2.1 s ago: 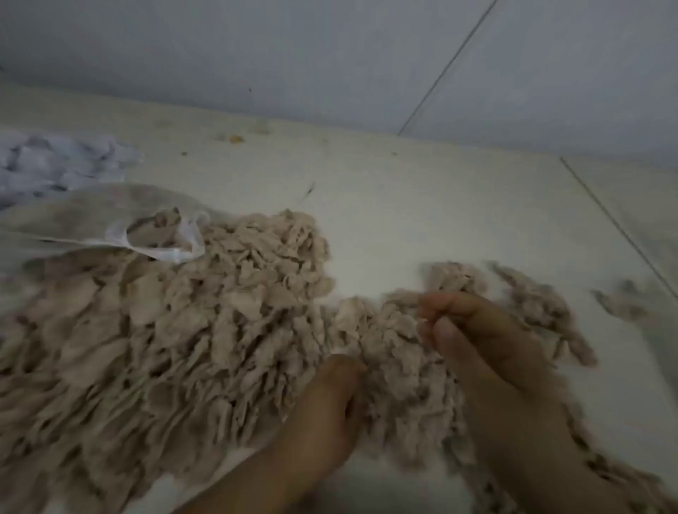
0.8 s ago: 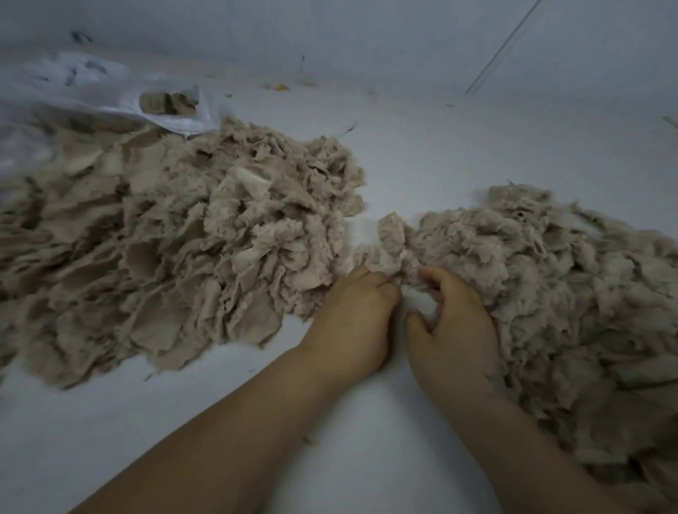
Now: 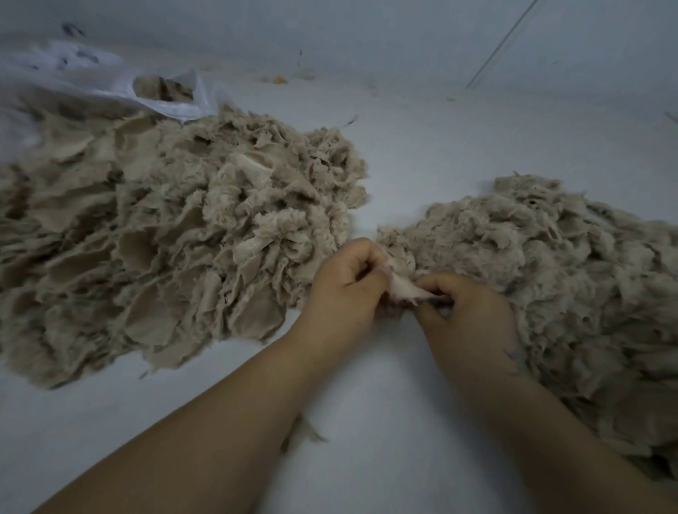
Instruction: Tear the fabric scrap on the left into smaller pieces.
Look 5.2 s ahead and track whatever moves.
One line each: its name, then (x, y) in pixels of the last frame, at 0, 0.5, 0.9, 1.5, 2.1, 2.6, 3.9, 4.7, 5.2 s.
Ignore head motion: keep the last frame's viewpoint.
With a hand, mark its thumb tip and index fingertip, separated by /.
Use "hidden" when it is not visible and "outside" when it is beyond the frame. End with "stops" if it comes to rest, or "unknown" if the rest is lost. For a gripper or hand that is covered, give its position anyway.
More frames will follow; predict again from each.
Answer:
crumpled beige fabric scrap: (403, 286) (405, 285) (397, 271) (401, 275) (386, 249) hidden hidden hidden hidden
smooth oblong beige fabric scrap: hidden hidden hidden hidden hidden (418, 279) (410, 277) (425, 266) (421, 262)
left hand: (381, 268)/(379, 282) (413, 287)/(406, 291) (378, 262)/(392, 270) (393, 255)/(393, 288) (370, 241)/(380, 262) (387, 273)/(407, 265) (401, 270)/(398, 242) (428, 306)/(406, 262) (421, 343)/(417, 349)
right hand: (412, 300)/(407, 294) (408, 299)/(412, 295) (433, 284)/(420, 282) (403, 281)/(408, 301) (426, 269)/(421, 299) (414, 291)/(407, 243) (413, 278)/(417, 291) (428, 265)/(429, 284) (429, 263)/(434, 286)

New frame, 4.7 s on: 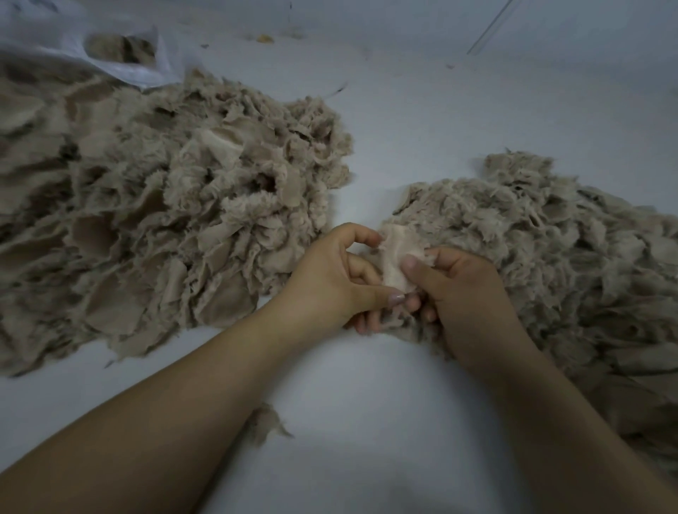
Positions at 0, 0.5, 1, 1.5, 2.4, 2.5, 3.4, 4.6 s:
smooth oblong beige fabric scrap: (400, 256) (397, 251) (388, 247) (271, 160) stops
small frayed beige fabric scrap: hidden hidden hidden (401, 306) (401, 262) (399, 261) (355, 174) (355, 174)
pale flat beige fabric scrap: hidden hidden hidden hidden hidden hidden (395, 260) (373, 244)
left hand: (401, 297)/(382, 251) (392, 335)/(387, 341) (375, 233)/(375, 269) (387, 301)/(382, 299) (399, 257)/(384, 273) (385, 252)/(380, 275) (376, 271)/(391, 265) (348, 224)/(355, 238)
right hand: (405, 254)/(404, 273) (406, 252)/(409, 276) (406, 254)/(411, 275) (421, 248)/(409, 256) (403, 253)/(400, 272) (408, 250)/(408, 273) (407, 257)/(397, 246) (419, 243)/(436, 277)

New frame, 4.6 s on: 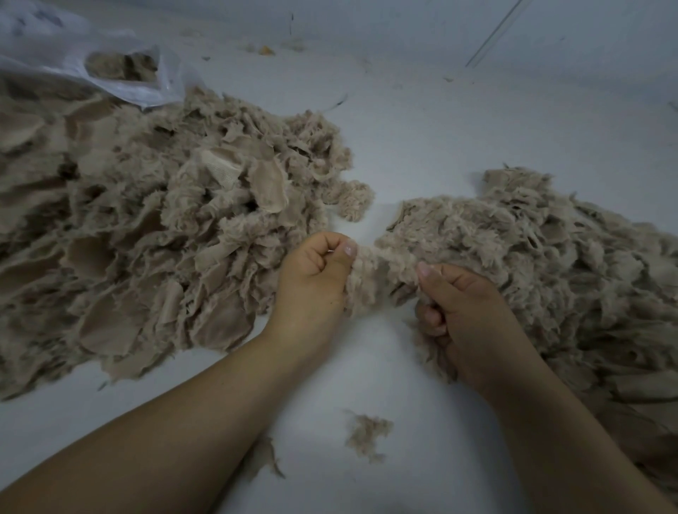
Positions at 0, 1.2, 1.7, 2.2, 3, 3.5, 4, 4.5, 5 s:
pale flat beige fabric scrap: (371, 276) (400, 282) (398, 290) (345, 241) stops
fringed beige fabric scrap: hidden (400, 352) (400, 352) (400, 352) (391, 292) (389, 279) (390, 285) (401, 285) (404, 288)
left hand: (346, 243)/(354, 258) (351, 267)/(379, 252) (393, 279)/(376, 292) (409, 325)/(395, 309) (406, 308)/(396, 285) (382, 261)/(379, 293) (379, 257)/(384, 284) (394, 294)/(382, 278) (386, 293)/(385, 283)
right hand: (417, 262)/(435, 299) (415, 272)/(393, 277) (405, 269)/(385, 284) (422, 266)/(410, 288) (409, 279)/(403, 288) (404, 258)/(399, 289) (399, 271)/(387, 291) (405, 277)/(400, 285) (394, 278)/(393, 285)

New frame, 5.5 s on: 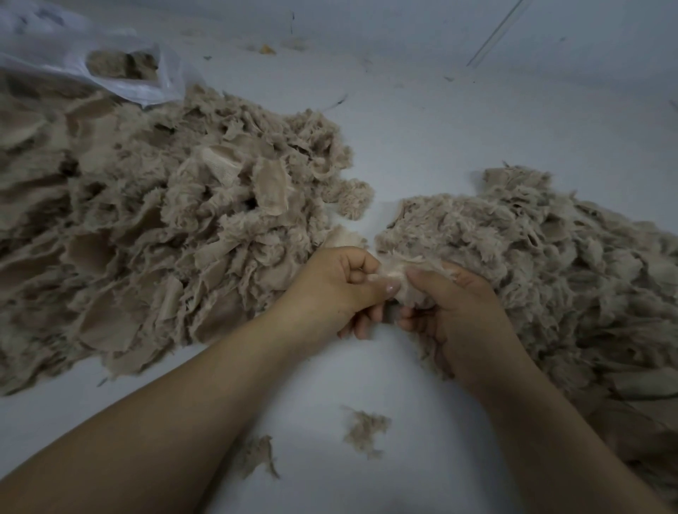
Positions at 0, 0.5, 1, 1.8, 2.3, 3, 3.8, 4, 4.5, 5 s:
thin beige fabric scrap: hidden hidden hidden (396, 275) (404, 282) (401, 288) (408, 275) (399, 281) (386, 294) (383, 290)
left hand: (395, 284)/(382, 287) (369, 269)/(373, 271) (373, 313)/(383, 318) (377, 256)/(384, 239) (396, 278)/(399, 284) (403, 278)/(396, 283) (407, 284)/(401, 294) (401, 280)/(388, 274) (389, 264)/(383, 285) (376, 245)/(371, 282)
right hand: (405, 267)/(390, 275) (404, 269)/(385, 280) (416, 266)/(408, 280) (427, 256)/(408, 279) (421, 261)/(404, 282) (411, 271)/(403, 281) (401, 268)/(405, 298) (402, 271)/(400, 300) (383, 288)/(386, 311) (390, 283)/(392, 305)

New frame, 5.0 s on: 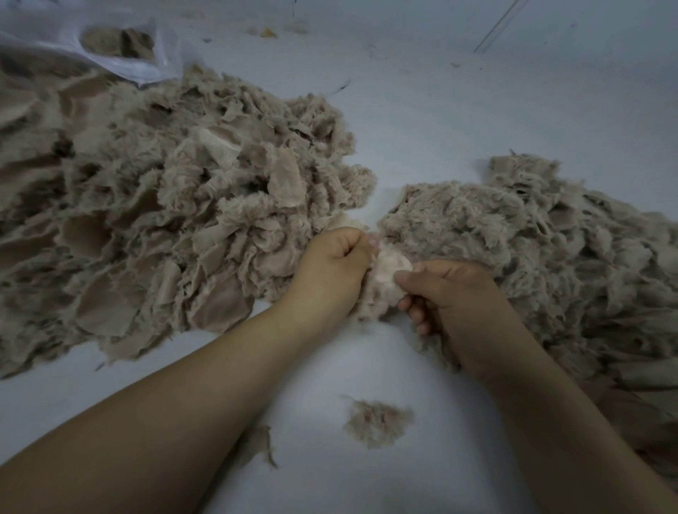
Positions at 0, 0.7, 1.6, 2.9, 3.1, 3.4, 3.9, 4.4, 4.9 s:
thin beige fabric scrap: (386, 278) (399, 269) (337, 181) hidden hidden hidden hidden hidden hidden
oval beige fabric scrap: hidden hidden hidden (385, 227) (385, 227) (389, 216) (374, 239) (386, 249) (399, 260)
left hand: (379, 232)/(373, 269) (379, 242)/(369, 265) (344, 215)/(348, 203) (373, 330)/(381, 343) (413, 328)/(401, 341) (387, 254)/(395, 225) (393, 288)/(391, 297) (394, 306)/(396, 316) (396, 239)/(380, 269)
right hand: (393, 271)/(395, 292) (410, 253)/(415, 276) (430, 234)/(421, 271) (436, 249)/(446, 273) (437, 250)/(442, 280) (431, 252)/(436, 264) (417, 257)/(415, 271) (418, 255)/(411, 241) (407, 235)/(409, 279)

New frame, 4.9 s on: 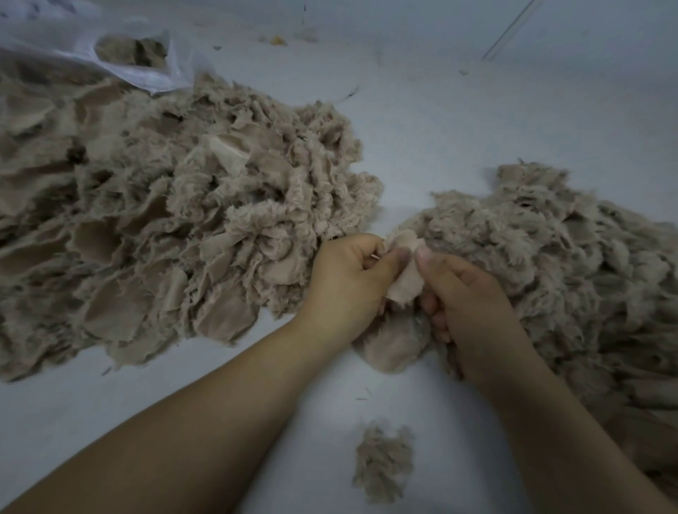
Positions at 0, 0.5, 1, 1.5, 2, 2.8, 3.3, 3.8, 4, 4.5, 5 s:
oval beige fabric scrap: (406, 270) (398, 298) (397, 280) (283, 160) (283, 160) (283, 160) (283, 160) (283, 160) (283, 160) hidden hidden
wrinkled beige fabric scrap: hidden hidden hidden (367, 305) (379, 263) (408, 268) (392, 276) (401, 283) (406, 280) (332, 192) hidden
round beige fabric scrap: (394, 341) (394, 341) (394, 341) (394, 341) (394, 341) (394, 341) (394, 341) (394, 341) (394, 341) (394, 341) (393, 318)
left hand: (402, 248)/(386, 278) (410, 264)/(408, 271) (366, 224)/(368, 250) (364, 236)/(361, 217) (367, 244)/(367, 253) (424, 268)/(397, 277) (392, 237)/(391, 272) (404, 241)/(389, 278) (407, 286)/(380, 301) (414, 296)/(398, 278) (392, 256)/(393, 266)
right hand: (414, 246)/(415, 289) (397, 284)/(401, 302) (409, 276)/(408, 292) (417, 266)/(403, 283) (398, 278)/(400, 304) (404, 273)/(406, 289) (405, 272)/(416, 290) (411, 271)/(421, 290) (415, 268)/(430, 289) (423, 264)/(423, 278) (417, 264)/(422, 298)

